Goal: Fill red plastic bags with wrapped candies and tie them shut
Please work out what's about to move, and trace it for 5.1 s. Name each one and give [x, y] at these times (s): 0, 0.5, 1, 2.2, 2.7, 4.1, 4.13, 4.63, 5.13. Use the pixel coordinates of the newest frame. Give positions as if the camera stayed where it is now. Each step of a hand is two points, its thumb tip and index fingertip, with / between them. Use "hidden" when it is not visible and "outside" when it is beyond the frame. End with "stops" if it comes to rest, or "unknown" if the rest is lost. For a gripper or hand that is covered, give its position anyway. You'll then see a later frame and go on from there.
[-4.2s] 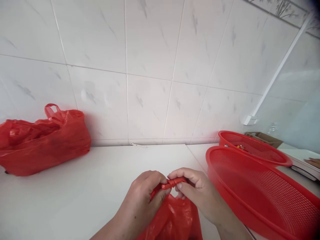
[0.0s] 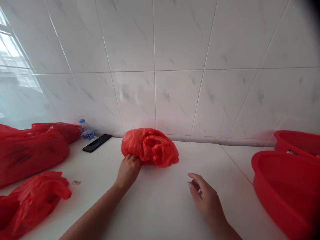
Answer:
red bag stuffed with spare bags: [147, 147] [166, 160] [158, 156] [149, 146] stops
red plastic bag: hidden hidden hidden [192, 166] [195, 174] [205, 179] [204, 179] [201, 172] [184, 172]
left hand: [140, 162]/[141, 164] [169, 194]/[179, 190] [186, 176]/[197, 172] [158, 158]/[161, 157] [163, 167]/[168, 169] [174, 169]/[174, 170] [172, 168]/[172, 168] [171, 176]/[176, 152] [164, 164]/[164, 161]
right hand: [190, 184]/[188, 178] [188, 180]/[189, 165] [184, 184]/[180, 171] [218, 170]/[225, 165] [200, 178]/[197, 172] [200, 184]/[197, 173] [200, 185]/[198, 172] unknown

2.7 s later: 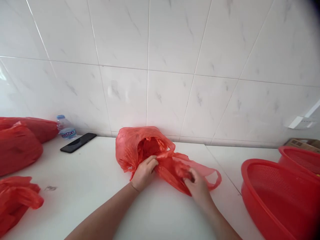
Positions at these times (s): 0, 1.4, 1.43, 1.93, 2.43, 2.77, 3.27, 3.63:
red plastic bag: [182, 173] [191, 178] [190, 177] [189, 171] [172, 171] [173, 172] [177, 188] [173, 187]
left hand: [151, 167]/[157, 169] [162, 169]/[163, 170] [161, 168]/[161, 168] [160, 176]/[165, 152] [153, 164]/[153, 161] [160, 179]/[162, 166] [161, 173]/[166, 174] [152, 160]/[151, 164]
right hand: [186, 176]/[184, 171] [186, 182]/[184, 172] [186, 184]/[185, 171] unknown

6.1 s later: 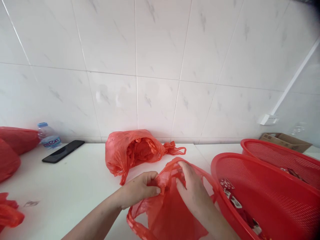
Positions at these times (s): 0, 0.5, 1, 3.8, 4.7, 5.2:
red plastic bag: [171, 203] [174, 193] [168, 201] [165, 197] [163, 194] [164, 193]
handful of wrapped candies: [242, 210] [242, 210] [242, 210] hidden [159, 189] [159, 189]
left hand: [160, 193]/[163, 190] [143, 166]/[144, 159] [150, 201]/[160, 188] [143, 199]/[146, 202] stops
right hand: [180, 177]/[175, 162] [176, 183]/[178, 178] [173, 197]/[170, 185] unknown

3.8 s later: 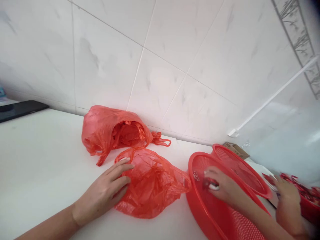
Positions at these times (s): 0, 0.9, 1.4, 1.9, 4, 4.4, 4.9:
red plastic bag: [149, 183] [150, 181] [150, 180] [149, 180] [142, 186] [147, 190] [147, 187]
left hand: [125, 183]/[128, 186] [126, 181]/[130, 186] [126, 181]/[130, 186] [126, 182]/[130, 186] [161, 142]/[168, 130] [162, 168]/[164, 156] [150, 149]/[146, 152]

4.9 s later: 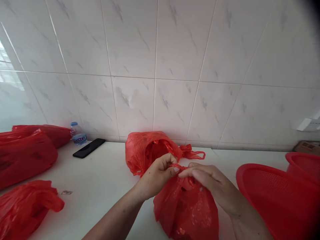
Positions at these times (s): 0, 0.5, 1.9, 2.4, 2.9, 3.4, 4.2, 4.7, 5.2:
red plastic bag: [186, 207] [186, 209] [89, 196] stops
red plastic bag: [189, 152] [189, 152] [189, 152] [189, 152] [189, 152] [192, 161] [193, 181] [195, 183] [205, 186]
left hand: [179, 165]/[176, 169] [175, 173]/[173, 175] [102, 160]/[101, 156] [101, 153]/[99, 150] [120, 145]/[117, 142] [189, 211]/[189, 185] [176, 178]/[170, 180] [176, 189]/[176, 181] [167, 172]/[166, 168]
right hand: [192, 172]/[179, 174] [191, 165]/[182, 163] [187, 201]/[183, 202] unknown

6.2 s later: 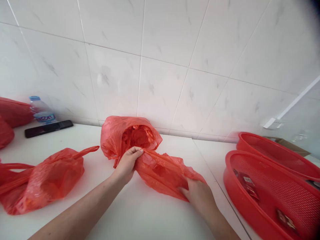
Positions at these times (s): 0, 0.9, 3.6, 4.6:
red plastic bag: [167, 173] [167, 196] [165, 198] [162, 194]
handful of red wrapped candies: [248, 185] [248, 185] [240, 167] [161, 195]
left hand: [145, 150]/[144, 154] [145, 222]/[170, 200] [152, 168]/[152, 170] [152, 168]/[151, 171]
right hand: [184, 186]/[181, 179] [177, 187]/[176, 172] [242, 167]/[233, 162] unknown

